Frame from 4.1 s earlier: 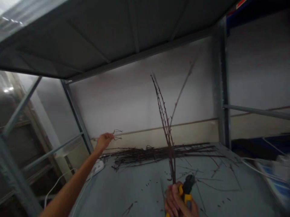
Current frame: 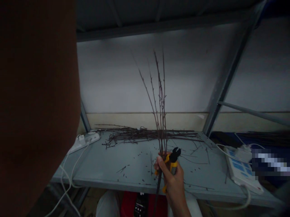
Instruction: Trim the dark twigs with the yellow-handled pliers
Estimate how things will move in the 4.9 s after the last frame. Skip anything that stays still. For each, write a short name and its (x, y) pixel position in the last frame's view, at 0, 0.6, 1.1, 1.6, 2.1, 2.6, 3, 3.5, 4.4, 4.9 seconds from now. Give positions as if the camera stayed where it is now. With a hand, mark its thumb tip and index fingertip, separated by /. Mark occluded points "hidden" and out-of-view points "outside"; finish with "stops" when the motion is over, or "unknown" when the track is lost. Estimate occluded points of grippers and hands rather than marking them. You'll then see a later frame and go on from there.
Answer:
yellow-handled pliers: (172, 162) (176, 163) (183, 173) (189, 182) (174, 183) (174, 183) (171, 184) (176, 194) (179, 198) (176, 197)
long-stemmed dark twig bunch: (162, 139) (164, 141) (167, 150) (170, 158) (154, 162) (151, 165) (155, 173) (159, 184) (161, 184) (158, 180)
right hand: (159, 159)/(161, 156) (165, 158)/(163, 154) (174, 170)/(170, 163) (177, 178)/(177, 170) (162, 182)/(164, 178) (162, 181)/(164, 179) (160, 186)/(163, 183) (165, 195)/(166, 189) (164, 200)/(170, 198) (160, 199)/(166, 199)

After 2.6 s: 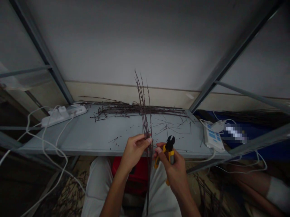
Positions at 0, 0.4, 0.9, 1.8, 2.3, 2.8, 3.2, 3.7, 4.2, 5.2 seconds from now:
yellow-handled pliers: (169, 150) (166, 150) (169, 158) (171, 161) (169, 160) (174, 159) (175, 160) (177, 161) (175, 162) (182, 156)
long-stemmed dark twig bunch: (148, 136) (151, 142) (154, 152) (157, 152) (153, 148) (157, 147) (158, 148) (161, 153) (160, 153) (156, 146)
left hand: (154, 140)/(155, 141) (155, 146)/(154, 146) (156, 152)/(151, 151) (145, 142)/(143, 136) (159, 147)/(151, 137) (160, 147)/(155, 141) (162, 148)/(158, 148) (159, 147)/(155, 149) (162, 155)/(156, 151) (163, 149)/(158, 148)
right hand: (158, 149)/(158, 147) (155, 153)/(157, 150) (159, 160)/(159, 154) (158, 163)/(162, 160) (155, 163)/(158, 162) (160, 157)/(162, 156) (159, 158)/(163, 158) (164, 160)/(165, 158) (163, 160)/(164, 156) (174, 156)/(177, 147)

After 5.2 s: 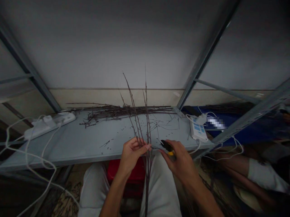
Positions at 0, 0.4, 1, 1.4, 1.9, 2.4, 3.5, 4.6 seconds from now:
yellow-handled pliers: (169, 149) (160, 144) (164, 146) (163, 141) (168, 133) (162, 132) (162, 129) (162, 128)
long-stemmed dark twig bunch: (145, 143) (146, 140) (144, 141) (146, 143) (147, 142) (147, 146) (146, 138) (147, 134)
left hand: (150, 146)/(146, 146) (153, 148)/(147, 148) (151, 146)/(144, 145) (151, 147)/(145, 145) (149, 145)/(146, 145) (149, 150)/(146, 145) (152, 149)/(147, 146) (151, 135)/(146, 137)
right hand: (162, 151)/(164, 143) (164, 144)/(157, 135) (161, 146)/(160, 145) (152, 148)/(155, 145) (155, 137)/(158, 129) (152, 138)/(153, 131) (152, 133)/(154, 130) (165, 129)/(158, 125)

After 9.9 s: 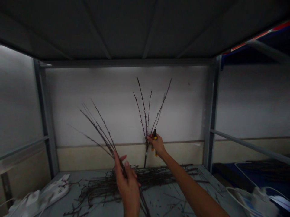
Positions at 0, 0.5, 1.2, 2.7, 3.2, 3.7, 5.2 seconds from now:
yellow-handled pliers: (155, 137) (156, 137) (157, 135) (160, 124) (159, 123) (158, 123) hidden
long-stemmed dark twig bunch: (120, 163) (130, 151) (139, 141) (140, 139) (139, 138) (139, 138) (134, 136)
short-stemmed dark twig spray: (149, 125) (150, 125) (149, 124) (147, 126) (146, 126) (145, 124) (140, 127)
right hand: (148, 135)/(150, 137) (148, 135)/(152, 136) (149, 133)/(152, 136) (150, 123)/(155, 125) unknown

